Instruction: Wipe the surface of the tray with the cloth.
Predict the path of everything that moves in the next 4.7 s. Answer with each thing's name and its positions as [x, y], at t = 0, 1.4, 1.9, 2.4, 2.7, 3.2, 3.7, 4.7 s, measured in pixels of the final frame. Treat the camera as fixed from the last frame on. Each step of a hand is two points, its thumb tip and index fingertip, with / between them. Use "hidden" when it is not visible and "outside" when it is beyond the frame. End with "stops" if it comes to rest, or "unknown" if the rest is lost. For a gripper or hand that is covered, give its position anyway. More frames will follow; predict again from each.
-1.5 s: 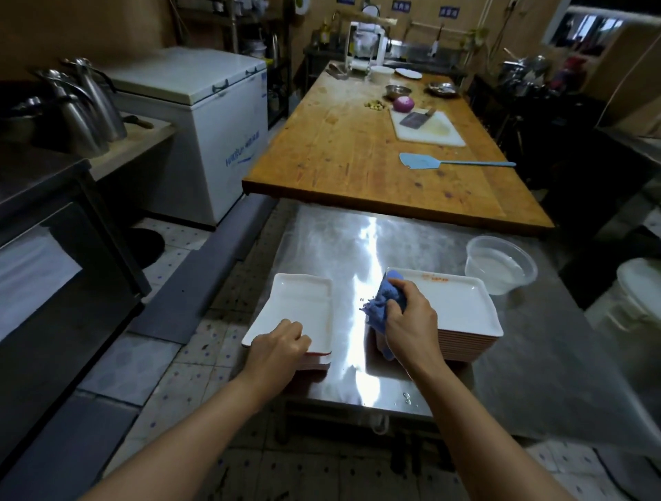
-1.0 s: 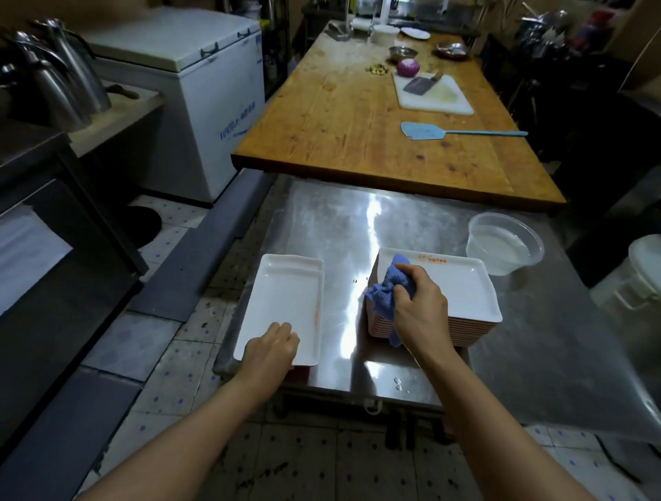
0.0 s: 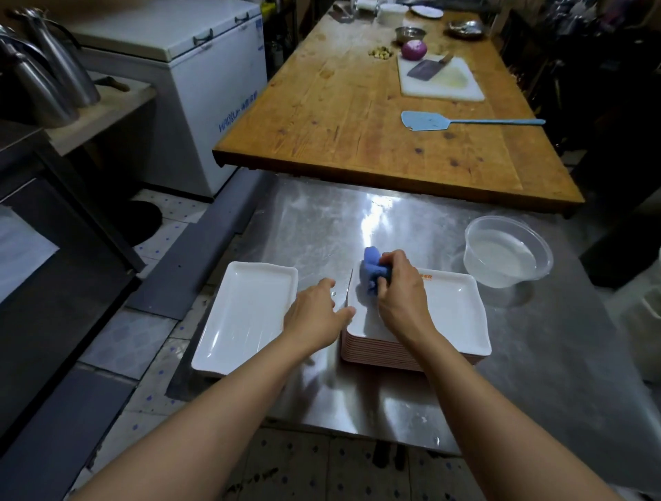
blue cloth: [374, 270] [432, 331] [369, 289] [430, 287] [453, 318] [504, 340] [522, 365] [408, 253]
red and white rectangular tray: [426, 309] [426, 309] [426, 309] [426, 309] [426, 309] [426, 309] [428, 313] [317, 376]
left hand: [352, 303]/[335, 278] [345, 315]/[351, 297] [338, 312]/[349, 289] [342, 315]/[349, 297] [341, 317]/[347, 298] [387, 314]/[373, 288] [406, 332]/[405, 336] [291, 310]/[291, 330]
right hand: [384, 280]/[380, 272] [418, 340]/[414, 337] [374, 301]/[364, 295] [433, 304]/[425, 292] [461, 334]/[447, 330] [522, 364]/[515, 356] [546, 364]/[524, 352] [406, 307]/[411, 247]

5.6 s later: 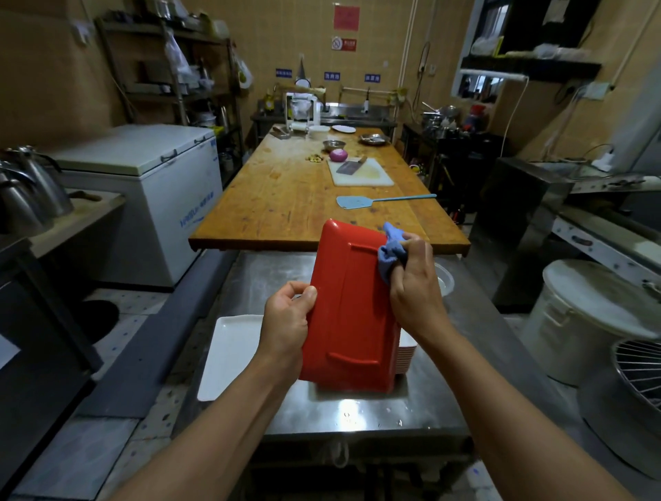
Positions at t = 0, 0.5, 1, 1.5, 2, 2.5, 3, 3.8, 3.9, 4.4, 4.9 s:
blue cloth: [391, 251] [417, 305] [432, 298] [423, 281] [406, 260] [413, 274] [359, 281] [374, 284] [371, 292] [333, 317] [309, 334]
red and white rectangular tray: [351, 307] [373, 263] [377, 269] [372, 282] [358, 275] [353, 266] [367, 272] [308, 280] [302, 288] [242, 304] [230, 360]
left hand: [314, 286]/[321, 291] [332, 259]/[341, 260] [361, 232]/[327, 200] [362, 259]/[359, 231] [338, 257]/[332, 231] [323, 257]/[322, 243] [337, 255]/[339, 260] [279, 266]/[277, 270] [269, 273]/[268, 276] [231, 304]/[227, 292] [217, 401]/[227, 387]
right hand: [399, 264]/[396, 247] [407, 291]/[425, 270] [422, 299]/[433, 267] [416, 283]/[422, 254] [418, 265]/[409, 246] [414, 288]/[412, 263] [355, 315]/[349, 274] [378, 286]/[373, 263] [377, 291]/[367, 284] [338, 307]/[328, 306] [315, 322]/[306, 320]

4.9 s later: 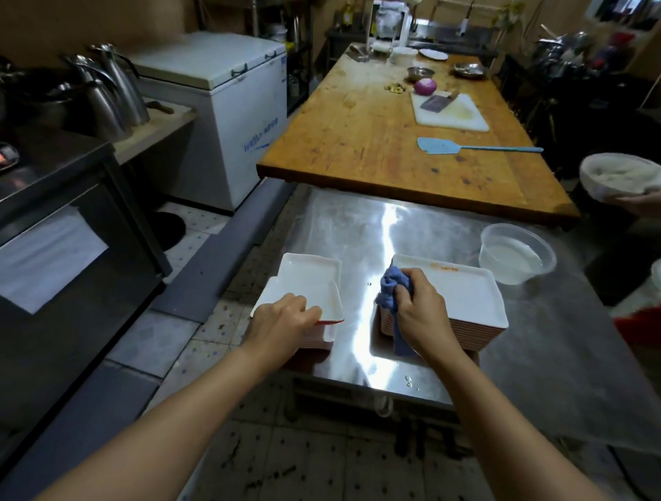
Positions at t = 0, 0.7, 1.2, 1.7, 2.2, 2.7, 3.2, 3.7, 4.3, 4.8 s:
blue cloth: [393, 294] [404, 304] [429, 291] [402, 263] [437, 269] [482, 298] [425, 283] [410, 286] [445, 303] [505, 309]
left hand: [285, 341]/[297, 331] [302, 349]/[302, 333] [337, 317]/[320, 309] [396, 290]/[381, 273] [388, 292]/[387, 279] [385, 293]/[386, 282] [393, 292]/[391, 280] [384, 288]/[390, 279] [391, 290]/[386, 277] [402, 287]/[392, 268]
right hand: [401, 282]/[392, 277] [411, 293]/[404, 287] [435, 284]/[434, 284] [406, 261]/[403, 255] [445, 270]/[443, 264] [484, 306]/[480, 303] [427, 297]/[419, 280] [415, 293]/[396, 285] [451, 315]/[435, 307] [520, 320]/[510, 321]

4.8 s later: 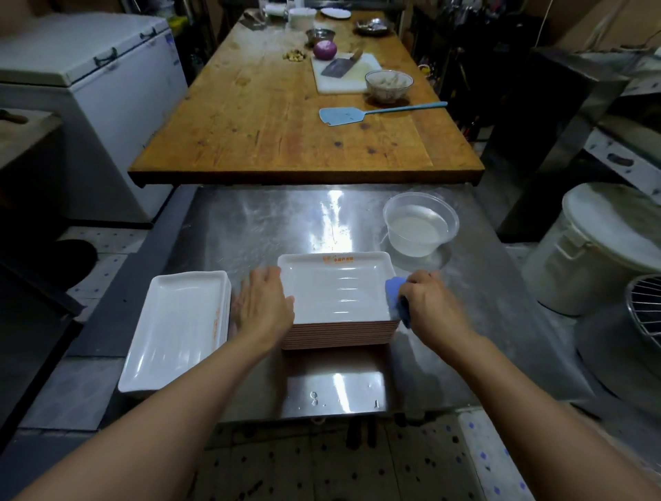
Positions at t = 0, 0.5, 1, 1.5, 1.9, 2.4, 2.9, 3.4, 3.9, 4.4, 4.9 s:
blue cloth: [398, 297] [434, 312] [435, 332] [417, 323] [323, 276] [226, 245] [363, 241] [403, 299] [449, 311] [409, 268] [417, 247]
red and white rectangular tray: [337, 287] [337, 287] [335, 288] [320, 279] [250, 335] [237, 374] [287, 336] [338, 251] [352, 283] [351, 331] [295, 299]
left hand: [288, 295]/[275, 275] [337, 315]/[338, 316] [331, 307]/[335, 307] [309, 271]/[305, 269] [221, 292]/[221, 304] [202, 296]/[196, 308] [236, 281]/[238, 287] [259, 228]/[267, 224] [307, 207]/[231, 105] [335, 306]/[335, 217] [227, 277]/[236, 214]
right hand: [414, 307]/[405, 309] [448, 305]/[433, 294] [450, 323]/[434, 312] [429, 307]/[415, 290] [337, 292]/[325, 249] [232, 243]/[235, 215] [369, 239]/[371, 211] [385, 293]/[417, 251] [424, 314]/[458, 262] [388, 271]/[401, 216] [414, 250]/[409, 220]

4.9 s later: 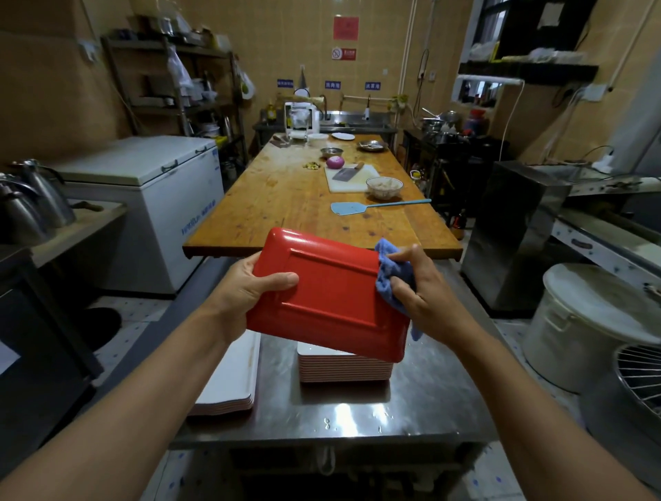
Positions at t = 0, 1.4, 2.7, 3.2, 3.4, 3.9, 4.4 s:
blue cloth: [391, 276] [332, 289] [257, 310] [278, 330] [283, 336] [295, 345] [312, 344]
red and white rectangular tray: [328, 294] [280, 284] [190, 312] [203, 370] [210, 376] [218, 363] [221, 357]
left hand: [299, 280]/[300, 255] [253, 280]/[244, 271] [176, 317]/[167, 307] [187, 409]/[199, 397] [194, 424]/[200, 416] [212, 441]/[213, 405] [237, 402]/[226, 375]
right hand: [390, 278]/[386, 262] [335, 311]/[324, 287] [270, 311]/[257, 309] [286, 329]/[283, 323] [289, 335]/[287, 328] [301, 343]/[298, 336] [318, 342]/[315, 336]

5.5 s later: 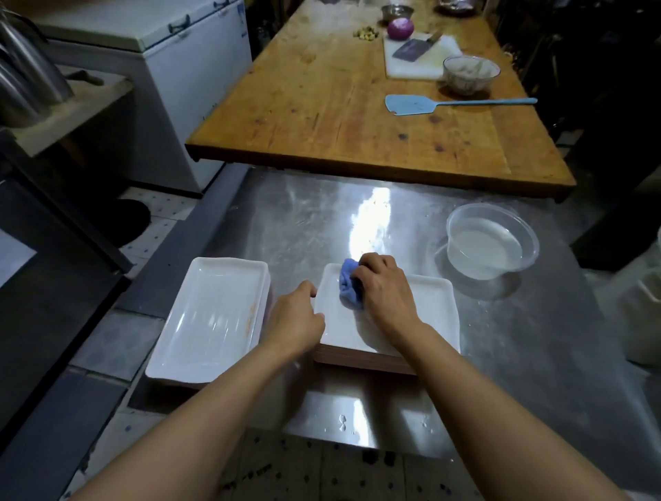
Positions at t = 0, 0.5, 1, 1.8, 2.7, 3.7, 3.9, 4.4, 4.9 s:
blue cloth: [350, 283] [428, 291] [390, 337] [350, 290] [458, 353] [489, 356] [506, 353] [398, 278] [253, 274]
red and white rectangular tray: [398, 309] [398, 309] [398, 309] [398, 309] [398, 309] [395, 310] [416, 313] [336, 342] [297, 423]
left hand: [315, 311]/[315, 294] [311, 313]/[315, 299] [316, 313]/[318, 299] [321, 312]/[318, 294] [315, 314]/[311, 295] [390, 339]/[388, 338] [411, 308]/[400, 304] [293, 292]/[293, 323] [239, 321]/[244, 355]
right hand: [358, 281]/[355, 277] [445, 293]/[435, 288] [403, 363]/[391, 352] [356, 312]/[350, 293] [476, 350]/[469, 346] [519, 352]/[497, 340] [538, 347]/[518, 330] [445, 310]/[417, 244] [276, 289]/[289, 233]

